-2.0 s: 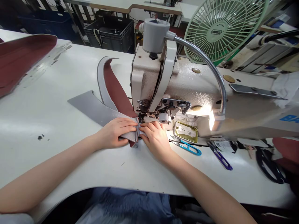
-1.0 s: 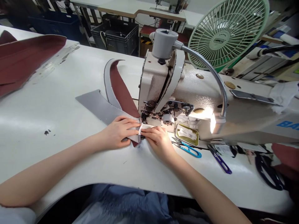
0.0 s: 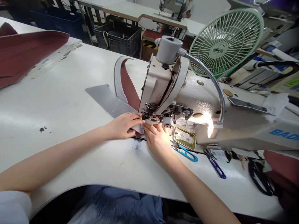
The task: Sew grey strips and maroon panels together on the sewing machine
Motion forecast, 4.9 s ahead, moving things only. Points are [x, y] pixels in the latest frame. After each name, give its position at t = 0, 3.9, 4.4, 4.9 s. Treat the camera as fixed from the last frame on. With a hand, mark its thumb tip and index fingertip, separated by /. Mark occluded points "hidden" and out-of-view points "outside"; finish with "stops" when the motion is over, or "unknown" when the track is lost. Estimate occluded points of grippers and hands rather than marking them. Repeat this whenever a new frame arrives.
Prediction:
grey strip with maroon reverse: [111, 103] hidden hidden [22, 145]
curved maroon panel: [129, 87] hidden hidden [47, 90]
large maroon panel with tabs: hidden outside hidden [100, 138]
right hand: [147, 132]/[143, 126] outside unknown

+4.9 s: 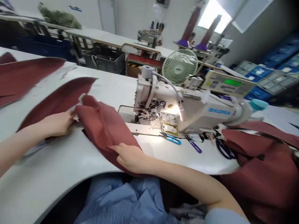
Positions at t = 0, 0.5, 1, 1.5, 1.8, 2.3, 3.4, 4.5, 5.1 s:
grey strip with maroon reverse: [35, 148] [27, 134] [79, 127] [79, 131] [85, 130] [87, 127] [95, 124] [97, 119] [101, 115]
curved maroon panel: [58, 101] [54, 101] [73, 101] stops
large maroon panel with tabs: [107, 132] [106, 146] [87, 167] [93, 167] [97, 163] [104, 159] [108, 159] [109, 157] [108, 154]
left hand: [71, 124]/[75, 120] [78, 98]/[78, 97] [118, 129]/[126, 124] [119, 125]/[125, 116] [121, 130]/[132, 122] [118, 129]/[132, 123] [128, 128]/[137, 122] [133, 126]/[137, 124] [134, 121]/[135, 124]
right hand: [117, 157]/[108, 147] [108, 133]/[105, 123] [118, 148]/[108, 141] [124, 148]/[119, 138] [131, 141]/[126, 134] [132, 141]/[125, 135] [138, 140]/[132, 132] [139, 141]/[137, 139] [136, 139]/[133, 132]

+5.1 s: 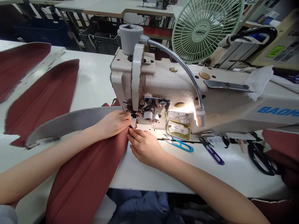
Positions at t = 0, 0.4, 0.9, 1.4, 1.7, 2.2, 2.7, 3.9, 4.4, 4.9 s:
grey strip with maroon reverse: [78, 119] [83, 115] [85, 109] [85, 109] [85, 110] [89, 111] [80, 128] [79, 136] [76, 136] [77, 136]
large maroon panel with tabs: [89, 171] [89, 168] [83, 163] [84, 161] [82, 162] [82, 159] [72, 179] [75, 184] [73, 182] [78, 179]
left hand: [128, 122]/[130, 125] [130, 119]/[127, 123] [131, 118]/[126, 121] [130, 114]/[125, 119] [130, 116]/[125, 121] [128, 117]/[128, 118] [118, 135]/[126, 130] [120, 136]/[133, 136] [114, 135]/[124, 125] [117, 135]/[127, 129]
right hand: [130, 146]/[128, 135] [125, 142]/[126, 129] [124, 133]/[124, 128] [124, 131]/[126, 123] [125, 134]/[124, 128] [166, 118]/[162, 114] [162, 123]/[160, 124] [139, 128]/[140, 130] [134, 132]/[132, 126] [131, 133]/[133, 128]

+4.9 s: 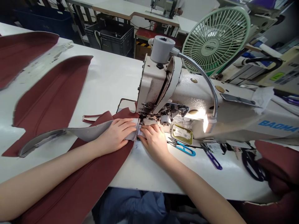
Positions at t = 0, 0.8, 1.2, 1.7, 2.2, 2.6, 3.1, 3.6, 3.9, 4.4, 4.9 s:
grey strip with maroon reverse: [86, 133] [86, 133] [86, 132] [87, 126] [94, 124] [96, 126] [98, 122] [105, 109] [107, 108] [105, 106] [70, 90]
curved maroon panel: [52, 100] [52, 100] [52, 100] [52, 100] [52, 100] [52, 100] [52, 100] [52, 100] [52, 100] [30, 77] outside
large maroon panel with tabs: [86, 177] [86, 178] [86, 178] [88, 174] [90, 173] [91, 181] [85, 180] [78, 169] [68, 167] [65, 159] [44, 133]
left hand: [125, 135]/[135, 130] [127, 137]/[136, 134] [127, 137]/[136, 133] [128, 130]/[138, 123] [131, 127]/[140, 121] [135, 147]/[140, 133] [134, 142]/[140, 130] [135, 130]/[141, 123] [133, 131]/[140, 124] [59, 97]/[75, 89] outside
right hand: [138, 134]/[140, 130] [142, 133]/[141, 130] [142, 136]/[138, 133] [141, 132]/[137, 126] [145, 131]/[141, 124] [145, 132]/[142, 127] [144, 132]/[141, 126] [145, 131]/[142, 122] [144, 131]/[141, 123] [136, 144]/[125, 137] [104, 133]/[100, 124]

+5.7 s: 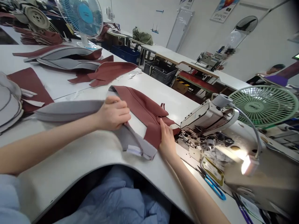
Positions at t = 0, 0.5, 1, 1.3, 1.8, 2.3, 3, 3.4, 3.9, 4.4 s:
grey strip with maroon reverse: [143, 142] [133, 158] [137, 147] [135, 144] [136, 141] [136, 141] [136, 141] [136, 141] hidden hidden
curved maroon panel: [77, 111] [83, 123] [85, 132] [72, 127] [89, 123] [89, 123] [89, 123] [89, 123] [104, 114] [104, 118]
large maroon panel with tabs: [143, 109] [144, 108] [147, 107] [146, 106] [144, 104] [144, 104] [144, 104] [144, 111] [148, 106] [146, 112]
wide grey fabric panel: [6, 96] [6, 96] [6, 96] [6, 96] [6, 96] outside [104, 185] [122, 170] [138, 159] [143, 162]
left hand: [125, 119]/[122, 121] [98, 154]/[100, 159] [83, 138]/[82, 132] [95, 146]/[102, 133] [35, 111]/[38, 102] outside [131, 160]/[135, 163] [150, 130]/[149, 125] [171, 129]/[168, 132] [173, 136]/[173, 133]
right hand: [163, 138]/[161, 121] [164, 139]/[155, 128] [165, 131]/[161, 124] [162, 130]/[159, 122] [160, 129]/[155, 120] [159, 128]/[155, 120] [162, 139]/[153, 132] [165, 143]/[155, 137] [162, 142]/[160, 141] [169, 152]/[165, 150]

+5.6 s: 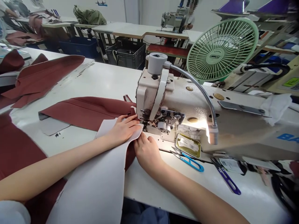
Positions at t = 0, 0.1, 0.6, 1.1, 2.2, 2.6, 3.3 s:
grey strip with maroon reverse: [130, 156] [131, 155] [133, 155] hidden hidden [113, 192] [122, 178]
curved maroon panel: [19, 159] [21, 157] [27, 156] [34, 160] [43, 163] [45, 188] [63, 188]
large maroon panel with tabs: [89, 112] [90, 112] [90, 110] [97, 107] [102, 103] [102, 101] [105, 95]
wide grey fabric panel: [98, 177] [99, 176] [100, 173] [100, 172] [111, 170] [111, 163] [120, 147]
left hand: [134, 127]/[141, 127] [135, 127]/[142, 127] [137, 127]/[142, 128] [135, 139]/[143, 136] [137, 137]/[143, 134] [132, 138]/[141, 136] [135, 139]/[143, 137]
right hand: [139, 144]/[137, 141] [140, 144]/[138, 141] [141, 145]/[139, 139] [133, 158]/[131, 154] [135, 157]/[133, 148] [131, 166]/[130, 154] [135, 162]/[133, 159]

